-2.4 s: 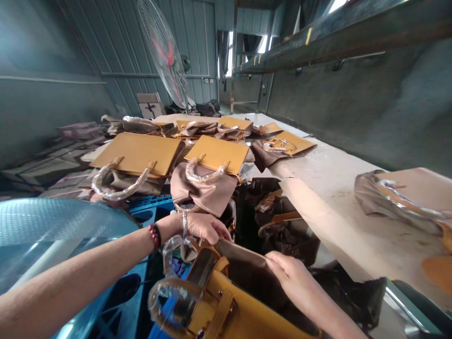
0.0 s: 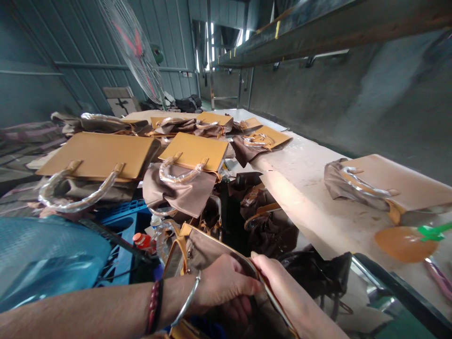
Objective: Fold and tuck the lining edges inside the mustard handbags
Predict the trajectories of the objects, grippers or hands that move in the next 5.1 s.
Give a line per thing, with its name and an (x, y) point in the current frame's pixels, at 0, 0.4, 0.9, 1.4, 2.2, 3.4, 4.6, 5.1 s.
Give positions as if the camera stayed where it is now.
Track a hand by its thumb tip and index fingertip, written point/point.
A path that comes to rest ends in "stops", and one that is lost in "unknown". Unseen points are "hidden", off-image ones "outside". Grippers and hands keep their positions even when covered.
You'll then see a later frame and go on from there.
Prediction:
mustard handbag with brown lining: (226, 297) (222, 297) (225, 301) (223, 285) (223, 287) (221, 285) (229, 278) (234, 282)
left hand: (264, 289)/(256, 302) (251, 295)/(255, 305) (235, 317)/(231, 317) (224, 302)/(212, 303) (212, 255)/(212, 260) (218, 245)/(218, 250) (224, 216)/(223, 239) (241, 252)/(230, 255)
right hand: (254, 253)/(248, 281) (248, 256)/(248, 284) (251, 250)/(257, 270) (249, 242)/(251, 260) (266, 259)/(253, 263) (245, 248)/(247, 241) (246, 245)/(246, 252) (248, 245)/(248, 252)

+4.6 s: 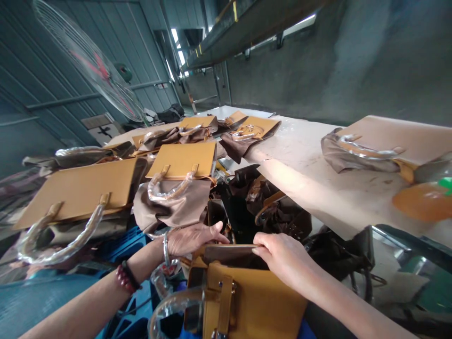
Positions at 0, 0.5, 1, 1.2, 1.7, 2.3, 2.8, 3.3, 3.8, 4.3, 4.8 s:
mustard handbag with brown lining: (247, 292) (254, 294) (254, 304) (251, 311) (242, 314) (233, 306) (213, 311) outside outside (211, 337) (238, 316)
left hand: (225, 224)/(231, 248) (253, 258)/(243, 263) (250, 259)/(239, 267) (245, 264)/(234, 271) (237, 272)/(231, 279) (239, 276)/(247, 271) (225, 263)/(229, 273) (225, 303)/(228, 311) (233, 292)/(236, 305) (227, 278)/(230, 295) (247, 293)/(250, 279)
right hand: (258, 248)/(260, 256) (260, 247)/(262, 254) (277, 255)/(281, 263) (275, 257)/(280, 264) (266, 260)/(275, 266) (258, 258)/(264, 266) outside/(245, 338) (294, 321)/(310, 335) (249, 281)/(242, 263) (245, 265)/(240, 266) (250, 254)/(248, 262)

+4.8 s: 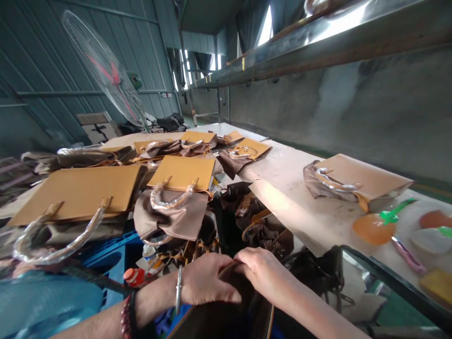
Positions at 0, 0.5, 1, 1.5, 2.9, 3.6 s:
mustard handbag with brown lining: (226, 315) (215, 313) (216, 318) (220, 314) outside outside
left hand: (235, 294)/(238, 285) (231, 270)/(227, 280) (234, 277)/(238, 281) (237, 267)/(233, 277) (241, 269)/(244, 271) (241, 269)/(243, 272)
right hand: (239, 263)/(236, 271) (240, 266)/(239, 266) (243, 265)/(242, 269) (250, 279)/(246, 255) (244, 270)/(256, 281) (258, 275)/(267, 289)

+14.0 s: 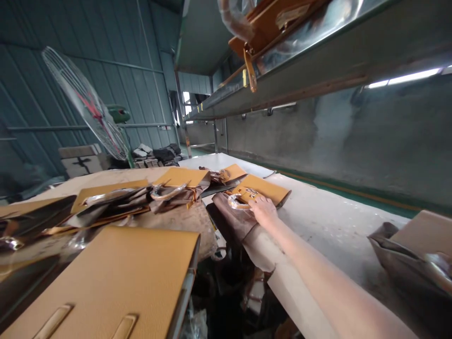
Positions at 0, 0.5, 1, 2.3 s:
mustard and tan handbag with loose lining: (251, 200) (263, 204) hidden hidden
right hand: (250, 208)/(251, 204) (264, 190)/(268, 185) unknown

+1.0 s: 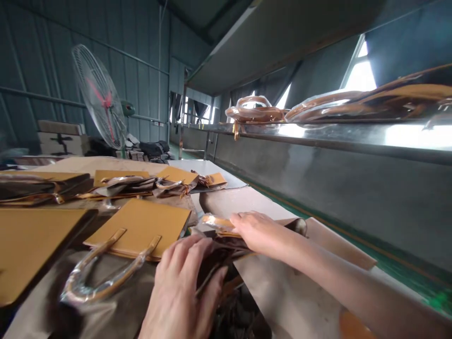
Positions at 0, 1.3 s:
mustard and tan handbag with loose lining: (237, 221) outside
left hand: (222, 279)/(218, 254) outside
right hand: (233, 229)/(235, 227) outside

